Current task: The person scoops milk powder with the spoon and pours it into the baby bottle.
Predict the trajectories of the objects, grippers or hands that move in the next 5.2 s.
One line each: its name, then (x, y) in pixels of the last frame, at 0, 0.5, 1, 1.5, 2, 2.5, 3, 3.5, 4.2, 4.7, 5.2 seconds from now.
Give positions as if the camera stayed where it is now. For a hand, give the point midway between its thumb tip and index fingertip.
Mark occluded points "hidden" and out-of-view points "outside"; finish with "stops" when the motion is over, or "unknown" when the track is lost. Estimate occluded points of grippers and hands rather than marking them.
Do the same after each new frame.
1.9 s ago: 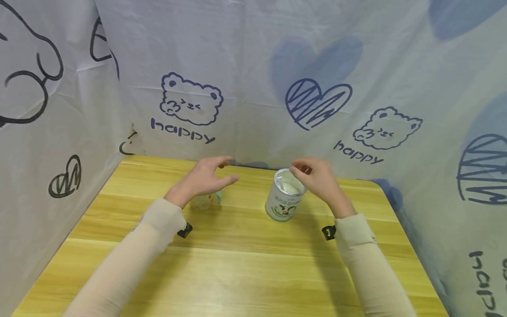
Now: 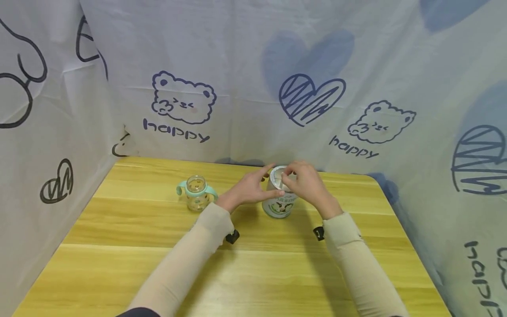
small white plastic scoop: (280, 180) (288, 178) (289, 178) (286, 181) (285, 181) (287, 178) (289, 176) (291, 175) (293, 175) (296, 168) (288, 164)
right hand: (281, 176) (291, 175) (294, 170) (284, 177) (285, 176) (287, 172) (296, 167) (300, 167) (304, 167) (307, 161) (300, 158)

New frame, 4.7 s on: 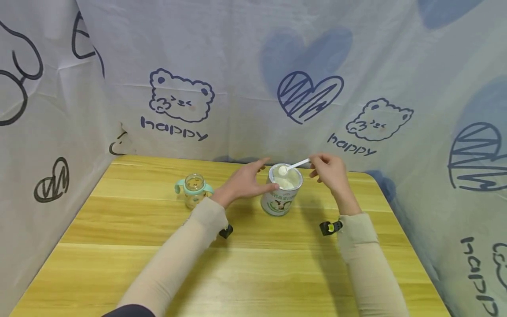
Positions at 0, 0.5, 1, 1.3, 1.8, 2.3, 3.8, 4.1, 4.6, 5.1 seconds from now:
small white plastic scoop: (294, 166) (286, 162) (267, 159) (256, 159) (240, 162) (226, 162) (204, 171) stops
left hand: (272, 171) (257, 167) (231, 165) (218, 166) (203, 170) (193, 178) (195, 182) stops
right hand: (305, 159) (298, 156) (279, 153) (268, 152) (253, 154) (239, 156) (217, 164) (216, 165) (215, 167) (212, 169)

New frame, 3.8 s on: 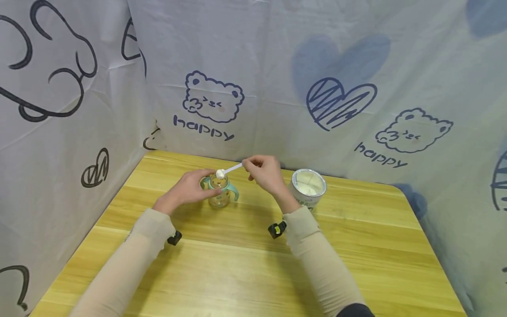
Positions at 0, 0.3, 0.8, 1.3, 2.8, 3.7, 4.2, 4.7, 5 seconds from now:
right hand: (242, 164) (241, 165) (240, 167) (238, 169) (236, 180) (236, 179) (238, 176) (242, 171) (242, 171)

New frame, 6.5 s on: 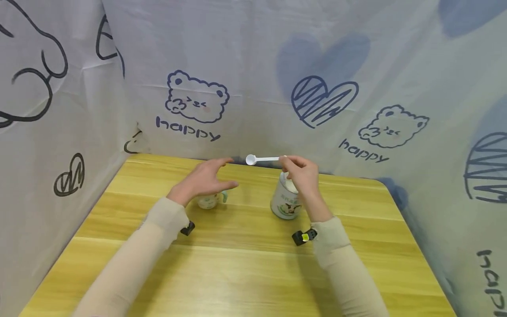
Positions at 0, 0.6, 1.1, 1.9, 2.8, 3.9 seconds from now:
small white plastic scoop: (263, 159) (288, 166) (298, 170) (304, 182) (302, 186) (302, 180)
left hand: (235, 170) (263, 169) (276, 174) (289, 177) stops
right hand: (277, 159) (301, 166) (312, 171) (315, 179) (304, 183) (309, 176)

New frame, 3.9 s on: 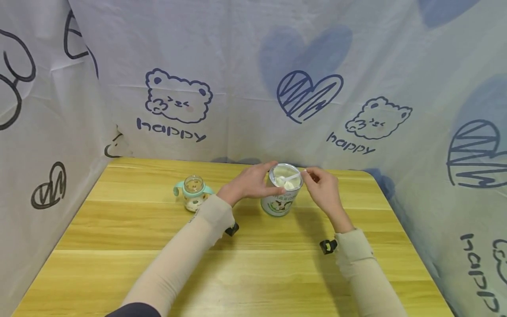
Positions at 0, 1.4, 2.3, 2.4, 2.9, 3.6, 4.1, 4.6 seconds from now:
small white plastic scoop: (292, 177) (292, 173) (284, 165) (282, 164) (271, 162) (254, 164) (242, 164) (230, 164)
right hand: (298, 172) (303, 167) (296, 158) (294, 158) (283, 156) (266, 156) (255, 156) (243, 156)

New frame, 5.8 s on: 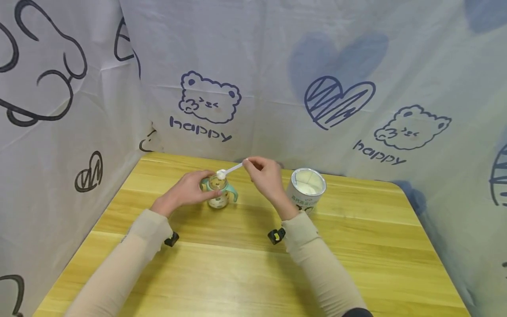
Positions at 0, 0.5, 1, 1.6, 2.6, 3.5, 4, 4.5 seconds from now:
small white plastic scoop: (231, 170) (228, 171) (227, 172) (226, 176) (225, 180) (226, 179) (229, 177) (231, 175)
right hand: (243, 161) (239, 163) (237, 167) (236, 174) (234, 184) (237, 180) (241, 175) (244, 173)

